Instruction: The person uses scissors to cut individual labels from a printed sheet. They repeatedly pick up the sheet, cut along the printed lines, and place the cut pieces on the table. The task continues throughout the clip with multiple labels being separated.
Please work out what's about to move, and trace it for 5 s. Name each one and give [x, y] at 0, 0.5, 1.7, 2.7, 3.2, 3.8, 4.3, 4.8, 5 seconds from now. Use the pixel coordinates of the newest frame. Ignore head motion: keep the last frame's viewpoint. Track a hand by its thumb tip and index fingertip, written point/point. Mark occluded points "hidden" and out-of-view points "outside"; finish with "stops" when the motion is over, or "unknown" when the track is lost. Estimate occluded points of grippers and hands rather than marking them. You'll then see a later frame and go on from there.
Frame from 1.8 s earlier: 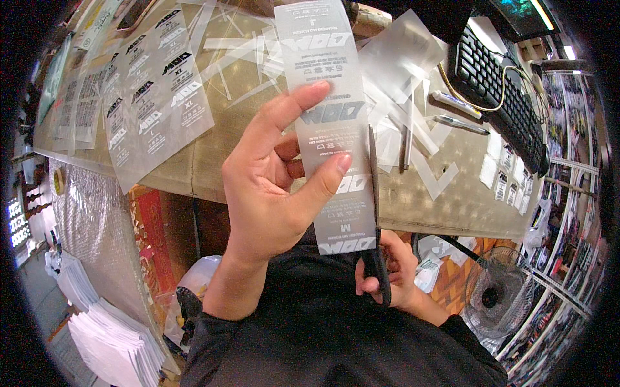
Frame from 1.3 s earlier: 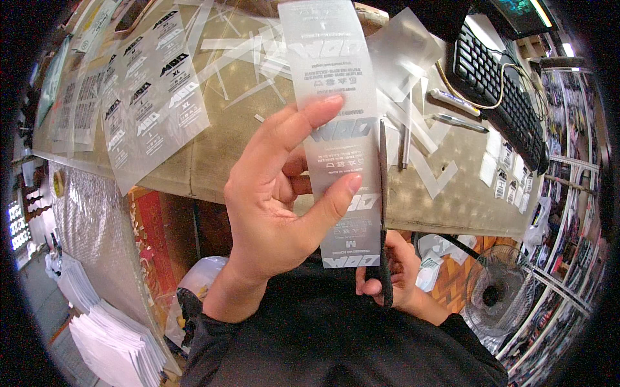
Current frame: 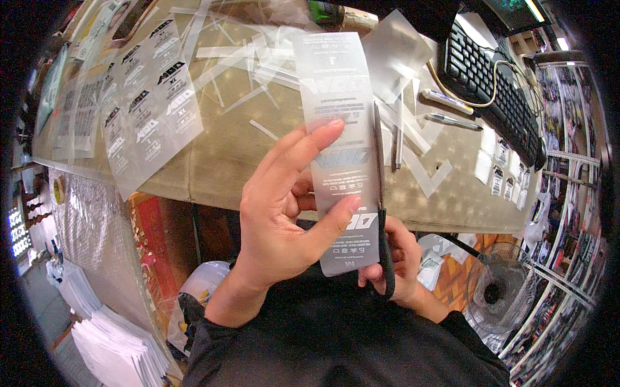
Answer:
black-handled scissors: [382, 206] [386, 198] [387, 166] [384, 169] [385, 173] [381, 171] [379, 169] [417, 206] [414, 215]
translucent strip of printed labels: [341, 155] [348, 158] hidden [348, 185] [348, 183] [347, 180] [342, 184] [320, 233] [325, 237]
left hand: [352, 201]/[334, 123] [358, 211]/[344, 137] unknown
right hand: [355, 274]/[363, 215] [363, 267]/[369, 206] [378, 233]/[373, 174] [368, 237]/[371, 180] [370, 242]/[372, 183] [359, 236]/[368, 185] [365, 221]/[366, 186] [460, 264]/[408, 225] [455, 267]/[407, 226]

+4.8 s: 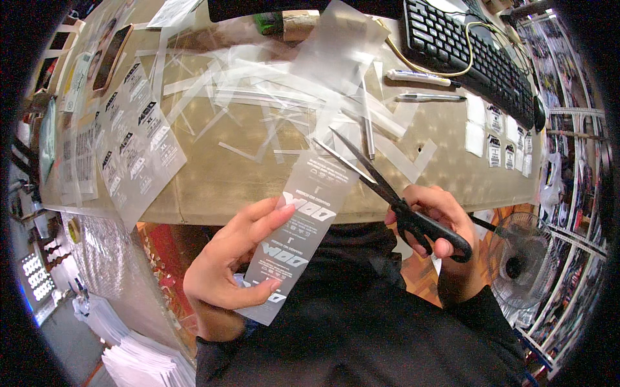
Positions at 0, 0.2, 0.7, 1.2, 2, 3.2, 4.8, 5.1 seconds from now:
black-handled scissors: [392, 196] [391, 206] [391, 206] [390, 207] [392, 206] [397, 189] [405, 184] [401, 179]
translucent strip of printed labels: [295, 237] [301, 241] [298, 245] [300, 246] hidden [291, 236] [271, 170] [255, 103]
left hand: [276, 282]/[288, 208] [279, 286]/[295, 216] [278, 288]/[295, 219] [279, 289]/[299, 219] unknown
right hand: [444, 255]/[392, 216] [439, 259]/[391, 218] [438, 264]/[394, 217] [436, 266]/[394, 218] [429, 264]/[398, 212] [416, 241]/[400, 196] [383, 238]/[389, 190] [377, 232]/[385, 185]

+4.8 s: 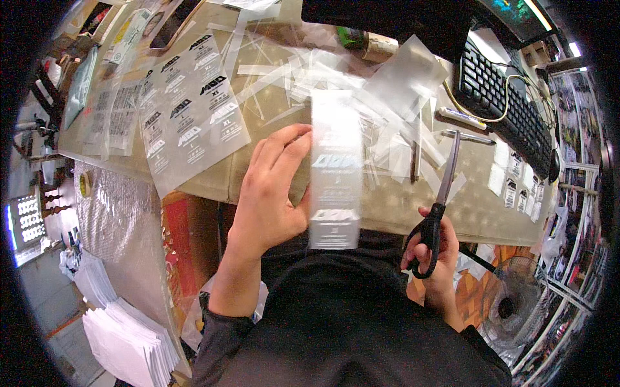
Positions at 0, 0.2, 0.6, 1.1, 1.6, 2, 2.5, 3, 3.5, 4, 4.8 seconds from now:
black-handled scissors: [438, 206] [436, 201] [439, 203] [422, 224] [324, 251] [302, 240] [276, 229] [270, 225] [272, 225] [279, 226] [353, 202]
translucent strip of printed labels: [336, 169] [337, 109] [330, 104] [312, 137] [312, 176] [286, 163] [281, 164] [280, 167] [276, 170] [274, 169] [295, 154]
left hand: [313, 180]/[313, 134] [309, 164]/[309, 120] [319, 159]/[325, 126] [269, 148]/[255, 113] [267, 193]/[245, 166] [235, 189]/[210, 170] [230, 199]/[217, 185] [230, 203]/[215, 187] [228, 204]/[215, 188] [232, 204]/[217, 187] [262, 236]/[244, 183]
right hand: [414, 248]/[422, 209] [410, 243]/[419, 205] [415, 245]/[421, 206] [399, 274]/[404, 229] [330, 296]/[319, 260] [301, 288]/[296, 245] [273, 280]/[275, 238] [266, 276]/[271, 235] [267, 278]/[272, 237] [276, 283]/[278, 239] [328, 264]/[336, 214]

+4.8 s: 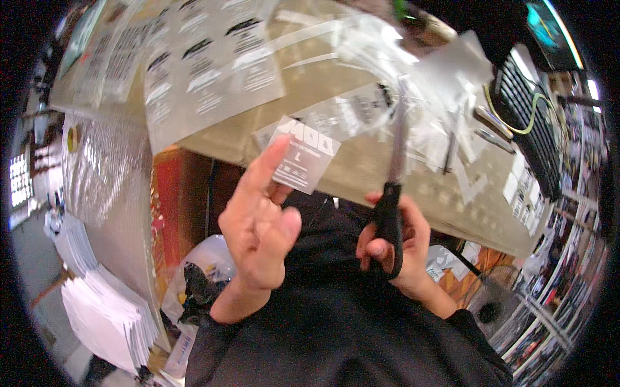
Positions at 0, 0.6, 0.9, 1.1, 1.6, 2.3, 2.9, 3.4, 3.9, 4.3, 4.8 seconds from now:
black-handled scissors: [393, 184] [499, 191] [558, 230] [560, 234] [529, 189] [344, 235] [322, 203] [323, 200] [322, 201] [324, 202] [394, 195]
translucent strip of printed labels: [334, 116] [334, 116] [334, 116] [334, 116] [335, 113] [311, 136] [316, 147] [317, 146] [315, 146] [319, 145] [340, 130]
small label with white logo: [301, 155] [468, 195] [538, 212] [540, 216] [541, 192] hidden hidden hidden hidden hidden hidden
left hand: [293, 212]/[276, 142] [436, 273]/[446, 188] [262, 138]/[251, 105] [240, 133]/[226, 97] [270, 137]/[267, 109] [257, 155]/[253, 137] [272, 171]/[260, 141] [271, 168]/[260, 142] [270, 171]/[260, 139] [271, 170]/[260, 137] [294, 164]/[274, 120]
right hand: [359, 250]/[369, 194] [470, 217]/[490, 188] [539, 227]/[550, 224] [542, 231]/[552, 229] [511, 202]/[524, 197] [360, 287]/[338, 251] [329, 258]/[318, 220] [330, 255]/[318, 218] [321, 258]/[318, 218] [318, 259]/[318, 219] [384, 256]/[374, 209]

